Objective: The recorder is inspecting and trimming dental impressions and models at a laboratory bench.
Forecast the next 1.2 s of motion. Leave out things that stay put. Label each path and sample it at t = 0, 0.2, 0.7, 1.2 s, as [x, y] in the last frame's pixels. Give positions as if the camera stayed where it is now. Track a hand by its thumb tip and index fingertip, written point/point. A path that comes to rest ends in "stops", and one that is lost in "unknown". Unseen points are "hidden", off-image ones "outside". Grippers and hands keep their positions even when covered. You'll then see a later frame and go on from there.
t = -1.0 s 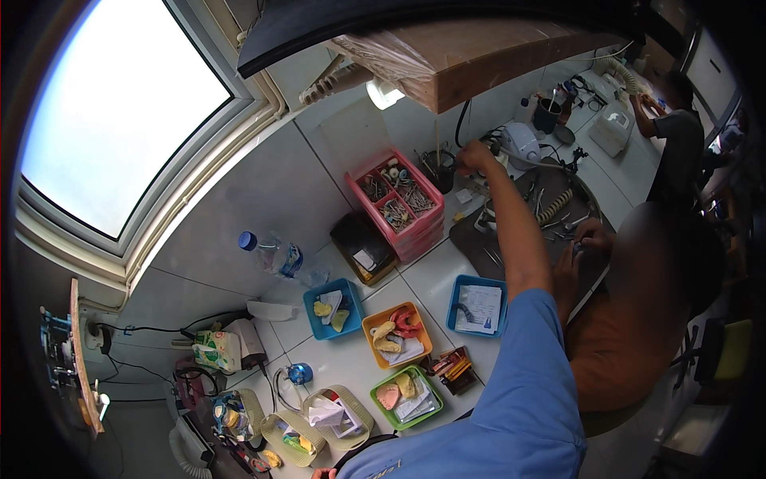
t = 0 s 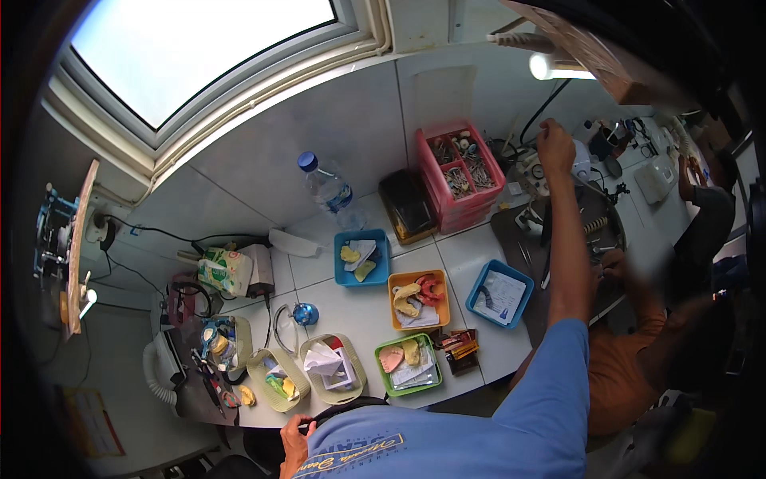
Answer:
thin metal dental tool: hidden hidden [489, 327] [301, 467]
left hand: [315, 425]/[308, 421] [317, 426]/[313, 417] [299, 440]/[295, 440] [265, 437]/[271, 445]
right hand: [546, 132]/[546, 126] [575, 127]/[577, 120] [518, 289]/[518, 265] [300, 448]/[293, 447]

